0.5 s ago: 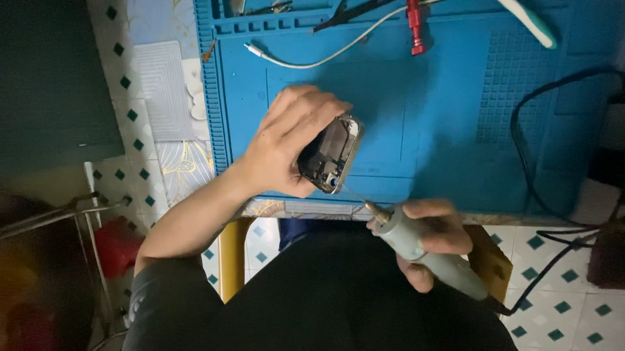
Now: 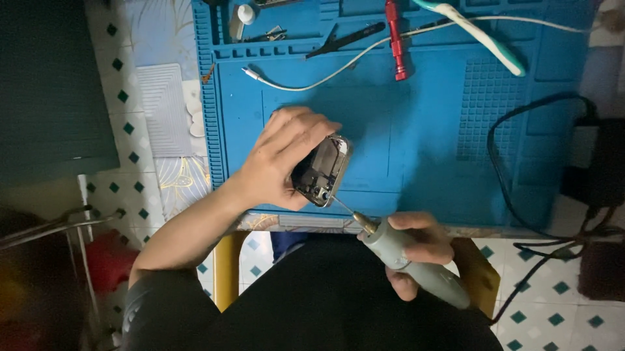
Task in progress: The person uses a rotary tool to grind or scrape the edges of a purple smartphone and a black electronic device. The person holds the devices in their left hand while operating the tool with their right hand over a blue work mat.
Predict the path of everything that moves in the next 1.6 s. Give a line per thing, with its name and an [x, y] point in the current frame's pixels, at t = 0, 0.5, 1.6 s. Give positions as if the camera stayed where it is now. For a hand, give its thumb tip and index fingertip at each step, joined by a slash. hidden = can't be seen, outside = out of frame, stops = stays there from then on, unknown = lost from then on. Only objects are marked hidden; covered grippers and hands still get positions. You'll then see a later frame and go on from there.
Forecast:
right hand: [398, 281]/[412, 254] [386, 276]/[398, 260] [395, 292]/[410, 263]

